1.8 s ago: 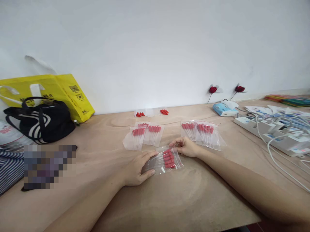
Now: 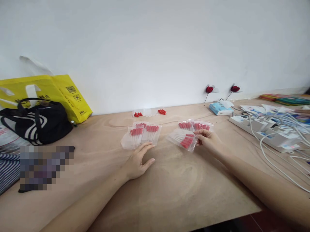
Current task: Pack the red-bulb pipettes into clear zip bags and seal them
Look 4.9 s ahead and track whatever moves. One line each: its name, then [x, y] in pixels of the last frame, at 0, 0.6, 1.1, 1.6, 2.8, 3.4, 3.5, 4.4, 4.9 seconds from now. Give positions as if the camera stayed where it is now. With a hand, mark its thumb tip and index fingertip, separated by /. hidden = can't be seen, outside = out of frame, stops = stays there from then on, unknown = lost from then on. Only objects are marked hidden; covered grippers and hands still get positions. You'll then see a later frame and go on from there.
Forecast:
clear zip bag of red-bulb pipettes: [183, 139] [171, 133] [168, 133] stops
left hand: [153, 159]/[156, 147] [163, 143]/[165, 141] [160, 143]/[159, 142] [160, 142]/[160, 142] [161, 141]/[161, 142] [162, 141]/[163, 141] stops
right hand: [194, 137]/[193, 135] [181, 140]/[178, 137] [180, 139]/[180, 141] [179, 139]/[179, 142] [178, 140]/[177, 140] [174, 140]/[174, 140] [173, 140]/[174, 141] [171, 140]/[170, 139] [172, 139]/[172, 141]

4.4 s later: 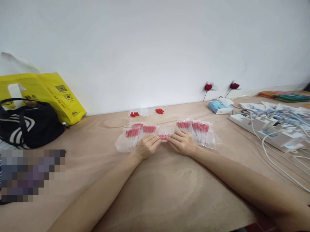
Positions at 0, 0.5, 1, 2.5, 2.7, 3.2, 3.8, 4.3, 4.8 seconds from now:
clear zip bag of red-bulb pipettes: [164, 134] [165, 134] [170, 131] [166, 130] stops
clear zip bag of red-bulb pipettes: [149, 131] [149, 131] [151, 131] [145, 133] [146, 141] [148, 151] [152, 147] [155, 145] [155, 143]
left hand: [161, 142]/[162, 142] [160, 141]/[161, 142] [153, 138]/[153, 128] [151, 139]/[149, 132] [148, 150]/[152, 142] [151, 165]/[158, 155] [151, 163]/[153, 156] [147, 156]/[150, 155] [145, 153]/[148, 153]
right hand: [169, 141]/[168, 141] [169, 141]/[170, 143] [176, 137]/[175, 139] [161, 149]/[159, 148] [171, 142]/[167, 142] [167, 146]/[159, 142] [169, 149]/[170, 151] [168, 152]/[169, 153] [166, 149]/[168, 152]

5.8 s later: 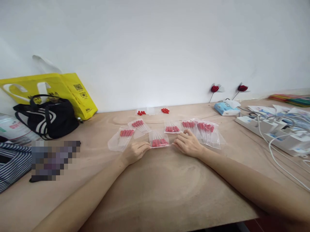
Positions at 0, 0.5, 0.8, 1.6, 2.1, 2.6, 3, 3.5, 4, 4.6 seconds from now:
clear zip bag of red-bulb pipettes: [159, 139] [156, 138] [160, 125] [171, 125] stops
clear zip bag of red-bulb pipettes: [139, 127] [139, 127] [139, 127] [151, 147] [156, 143] [153, 139] stops
left hand: [150, 148]/[151, 149] [145, 141]/[148, 136] [145, 139]/[145, 136] [148, 148]/[145, 147] [145, 143]/[157, 143] [150, 155]/[153, 151] [151, 154]/[153, 149] [149, 147]/[151, 148] stops
right hand: [173, 145]/[176, 145] [166, 144]/[163, 145] [168, 129]/[165, 129] [166, 143]/[160, 138] [176, 143]/[168, 139] [169, 146]/[166, 147] [166, 144]/[166, 146] [162, 145]/[162, 146] [154, 147]/[157, 149] [164, 143]/[164, 143]

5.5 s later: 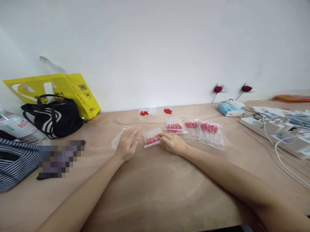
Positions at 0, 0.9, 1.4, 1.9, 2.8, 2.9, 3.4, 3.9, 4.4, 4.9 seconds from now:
clear zip bag of red-bulb pipettes: [153, 137] [157, 125] stops
clear zip bag of red-bulb pipettes: [121, 139] [157, 148] [159, 143] [159, 142] [159, 141] [159, 140] [158, 140] [159, 141] [150, 145] [136, 130]
left hand: [139, 139]/[141, 132] [145, 152]/[159, 151] [159, 159]/[161, 155] [151, 152]/[155, 151] [153, 151]/[156, 150] [153, 151]/[156, 150] [152, 150]/[156, 151] [152, 151]/[155, 152] [140, 154]/[144, 155] [128, 137]/[130, 139]
right hand: [163, 139]/[159, 139] [174, 150]/[169, 143] [170, 148]/[167, 146] [170, 148]/[170, 150] [165, 147]/[167, 149] [163, 148]/[164, 149] [160, 147]/[163, 150] [171, 145]/[170, 145] [177, 145]/[184, 146] [195, 124]/[200, 122]

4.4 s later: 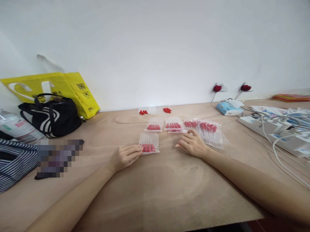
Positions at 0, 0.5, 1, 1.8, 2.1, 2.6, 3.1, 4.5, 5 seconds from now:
clear zip bag of red-bulb pipettes: [149, 144] [135, 130] [141, 126] stops
clear zip bag of red-bulb pipettes: [211, 133] [208, 133] [212, 133] [162, 142] [159, 140] [156, 140] stops
left hand: [139, 153]/[143, 155] [127, 137]/[129, 138] [134, 135]/[139, 132] [162, 152]/[163, 141] [151, 141]/[155, 140] [148, 149]/[151, 149] [148, 149]/[150, 150] stops
right hand: [177, 144]/[183, 146] [194, 123]/[199, 122] [204, 121]/[207, 125] [172, 138]/[171, 132] [172, 143]/[167, 140] [167, 145]/[169, 146] [168, 144]/[170, 146] [169, 143]/[170, 145] [162, 145]/[162, 145]

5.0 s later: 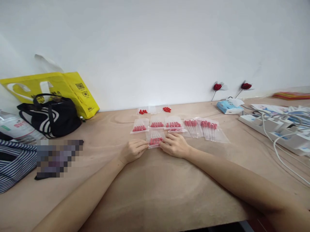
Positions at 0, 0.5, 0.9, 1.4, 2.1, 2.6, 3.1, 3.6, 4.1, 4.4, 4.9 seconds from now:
clear zip bag of red-bulb pipettes: [155, 138] [155, 136] [154, 138] [157, 139] [144, 129] [141, 124] stops
clear zip bag of red-bulb pipettes: [192, 128] [192, 128] [192, 128] [192, 128] [192, 128] [193, 127] [180, 126] [165, 134] [160, 142] [159, 141] [158, 139]
left hand: [147, 147]/[149, 148] [147, 147]/[150, 148] [145, 147]/[149, 148] [148, 149]/[149, 150] [141, 130]/[139, 125] [137, 124]/[137, 123] [157, 135]/[157, 131] [156, 136]/[158, 133] [151, 143]/[157, 142] [151, 157]/[158, 150] [152, 150]/[155, 151]
right hand: [161, 145]/[162, 144] [152, 147]/[155, 149] [164, 142]/[166, 144] [169, 144]/[172, 145] [196, 121]/[201, 120] [195, 121]/[201, 118] [182, 118]/[184, 114] [168, 133]/[169, 133] [169, 148]/[166, 145] [168, 147]/[168, 148] [166, 146]/[165, 146]

